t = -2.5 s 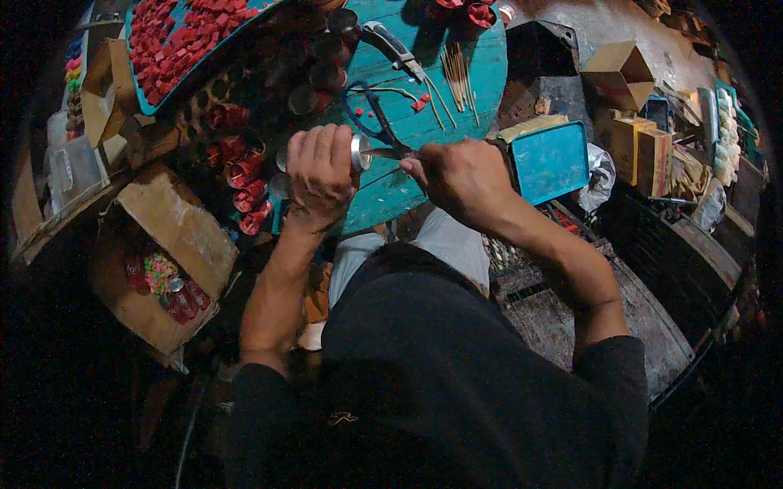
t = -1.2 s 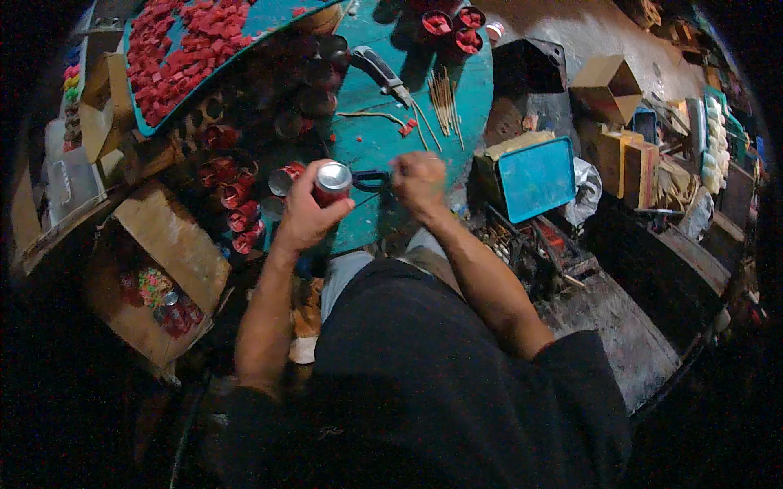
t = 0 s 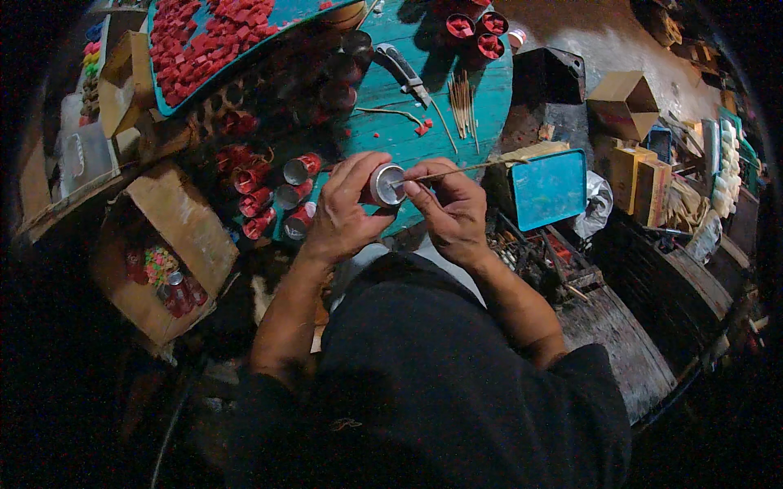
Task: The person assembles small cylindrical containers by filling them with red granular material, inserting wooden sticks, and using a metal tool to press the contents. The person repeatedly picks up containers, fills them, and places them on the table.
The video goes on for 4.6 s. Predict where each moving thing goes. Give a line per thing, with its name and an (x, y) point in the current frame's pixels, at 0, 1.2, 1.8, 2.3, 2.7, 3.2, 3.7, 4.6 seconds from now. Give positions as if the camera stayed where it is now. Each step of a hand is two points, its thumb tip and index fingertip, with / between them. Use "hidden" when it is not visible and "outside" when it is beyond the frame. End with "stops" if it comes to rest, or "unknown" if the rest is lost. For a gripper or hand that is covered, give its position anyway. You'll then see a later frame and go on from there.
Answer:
red open-topped soda can: (379, 186) (385, 186) (390, 182) (397, 173) (404, 190) (403, 185) (392, 165) (405, 161)
stiff pale wick: (450, 171) (438, 183) (409, 175) (419, 152) (414, 142) (414, 138) (412, 157) hidden
left hand: (389, 206)/(385, 156) (393, 206)/(389, 156) (410, 201)/(394, 149) (425, 196)/(398, 140) (418, 173)/(415, 150) (418, 167)/(414, 148) (416, 187)/(408, 156) (419, 160)/(404, 145)
right hand: (407, 186)/(406, 176) (412, 186)/(412, 177) (413, 168)/(419, 156) (437, 157)/(427, 142) (420, 138)/(422, 131) (419, 128)/(420, 130) (423, 161)/(421, 152) (418, 149)/(420, 133)

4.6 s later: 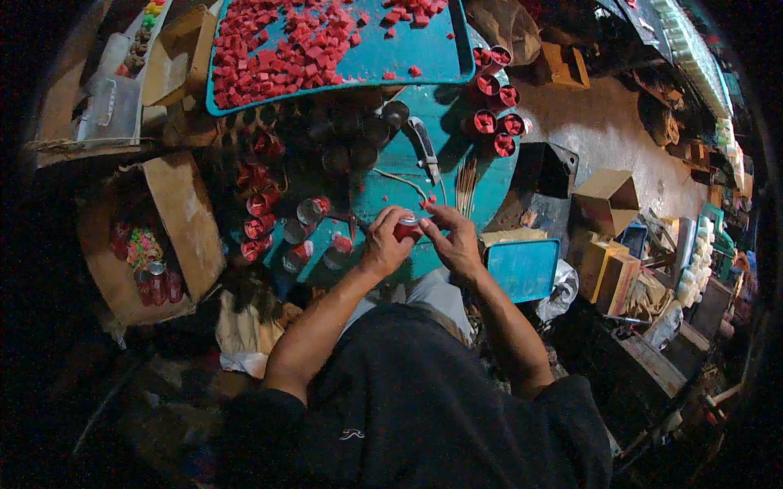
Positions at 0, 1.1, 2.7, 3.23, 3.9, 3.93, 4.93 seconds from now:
red open-topped soda can: (406, 229) (407, 212) (406, 207) (409, 211) (409, 212) (410, 213) (402, 208)
handful of red wax chunks: hidden hidden outside outside hidden hidden (433, 208)
left hand: (418, 231)/(408, 214) (385, 203)/(381, 202) (407, 222)/(412, 206) (410, 226)/(414, 213) (407, 231)/(408, 213) (405, 230)/(405, 213) (395, 213)/(399, 204)
right hand: (422, 222)/(426, 208) (408, 230)/(411, 197) outside outside outside outside (453, 186)/(441, 183)

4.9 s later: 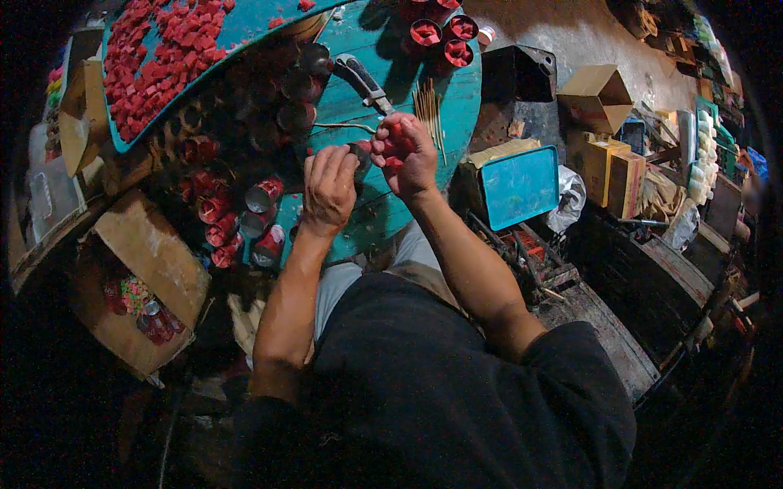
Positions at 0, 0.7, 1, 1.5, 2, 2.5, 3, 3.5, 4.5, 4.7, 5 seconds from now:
red open-topped soda can: (357, 159) (364, 165) (365, 168) (369, 169) stops
handful of red wax chunks: (391, 149) (390, 159) (384, 152) (380, 155) (375, 161) (371, 167) (374, 166) (374, 166) (374, 166) (373, 165) hidden
handful of red wax chunks: hidden hidden hidden hidden hidden hidden hidden outside (333, 11) (367, 34) (421, 79)
left hand: (351, 167)/(353, 155) (355, 173)/(358, 158) (359, 172)/(362, 159) (365, 170)/(365, 161) (364, 174)/(362, 166) (367, 185)/(360, 170) (388, 183)/(365, 150) (381, 181)/(372, 160) (367, 183)/(358, 169) (355, 182)/(350, 165) (359, 182)/(367, 169)
right hand: (408, 117)/(393, 117) (408, 121)/(397, 122) (399, 128)/(388, 133) (407, 131)/(394, 134) (391, 136)/(370, 140) (409, 134)/(399, 124) outside outside outside unknown

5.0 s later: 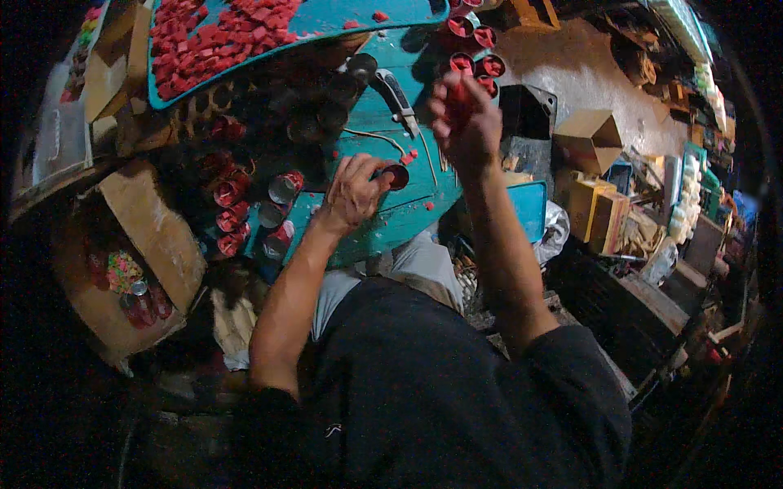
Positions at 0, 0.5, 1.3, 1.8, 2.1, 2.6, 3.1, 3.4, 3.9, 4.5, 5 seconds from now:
handful of red wax chunks: (458, 105) (421, 169) (421, 177) (403, 170) (390, 174) (388, 171) (392, 169) (387, 169) (387, 172) hidden hidden
few red wax chunks: hidden hidden hidden hidden hidden hidden outside (351, 5) (398, 113) (391, 164) (389, 168)
left hand: (377, 190)/(388, 179) (369, 185)/(388, 178) (387, 165)/(395, 157) (385, 178)/(394, 163) (386, 192)/(381, 167) (391, 186)/(397, 172) (394, 188)/(402, 168) (389, 189)/(396, 174) (387, 194)/(390, 184) (382, 193)/(387, 183) (386, 182)/(389, 164)
right hand: (463, 74)/(443, 77) (441, 143)/(428, 144) (435, 164)/(426, 165) (409, 180)/(405, 164) (415, 178)/(409, 156) outside outside outside (399, 101)/(400, 113) (398, 166)/(393, 154) (405, 178)/(404, 165)

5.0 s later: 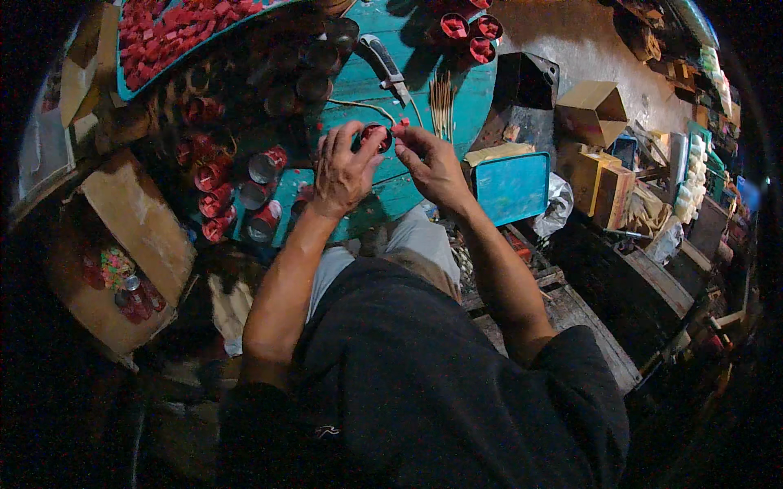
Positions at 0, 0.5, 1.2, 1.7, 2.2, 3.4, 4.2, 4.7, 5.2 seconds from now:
red open-topped soda can: (373, 141) (375, 139) (377, 139) (371, 141) (379, 126) (453, 58) stops
red open-topped soda can: (341, 33) (341, 33) (341, 33) (341, 33) (341, 33) (379, 106) (349, 196) (283, 209) (287, 203)
stiff pale wick: (416, 111) (416, 111) (416, 111) (416, 111) (416, 111) (416, 111) (416, 111) (404, 128) (405, 185)
bunch of thin wooden sticks: (442, 104) (442, 104) (442, 104) (442, 104) (438, 96) (421, 109) (418, 115) stops
few red wax chunks: (378, 138) (378, 137) (380, 141) (373, 140) (381, 124) (454, 57) stops
left hand: (376, 154)/(379, 133) (364, 145)/(379, 128) (362, 148)/(368, 131) (381, 156)/(361, 116) (392, 132)/(374, 102) (344, 99)/(353, 91) (366, 207)/(351, 170) (311, 215)/(288, 183) (313, 209)/(290, 174)
right hand: (398, 149)/(396, 134) (396, 158)/(399, 149) (378, 155)/(385, 144) (416, 141)/(413, 141) (440, 115)/(440, 109) (422, 148)/(432, 118) (391, 205)/(388, 185) (382, 151)/(383, 145) (337, 164)/(344, 158)

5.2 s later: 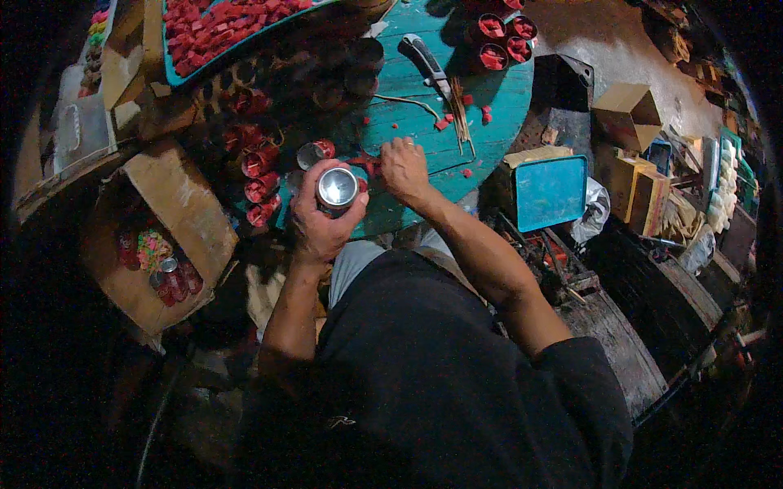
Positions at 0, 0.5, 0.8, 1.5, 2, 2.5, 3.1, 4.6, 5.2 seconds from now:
red open-topped soda can: (335, 191) (358, 190) (370, 197) (364, 200) (371, 226) (352, 193) (377, 199) (393, 201) (393, 200)
dark-handled scissors: (371, 164) (451, 190) (460, 209) (456, 191) (432, 246) (384, 143) stops
stiff pale wick: (448, 169) (448, 169) (448, 169) (448, 169) (448, 169) (448, 169) (446, 155) (488, 228) (510, 254)
left hand: (359, 198)/(338, 164) (371, 202)/(362, 161) (382, 218)/(382, 174) (387, 197)/(395, 176) (379, 247)/(386, 219) (372, 217)/(363, 179) (398, 216)/(388, 171) (408, 216)/(408, 170) (403, 212)/(402, 169)
right hand: (381, 160)/(388, 154) (460, 203)/(449, 194) (471, 212)/(460, 190) (450, 216)/(470, 224) (458, 236)/(451, 215) (415, 159)/(422, 156) (436, 176)/(438, 172) (416, 208)/(417, 198) (423, 206)/(419, 196)

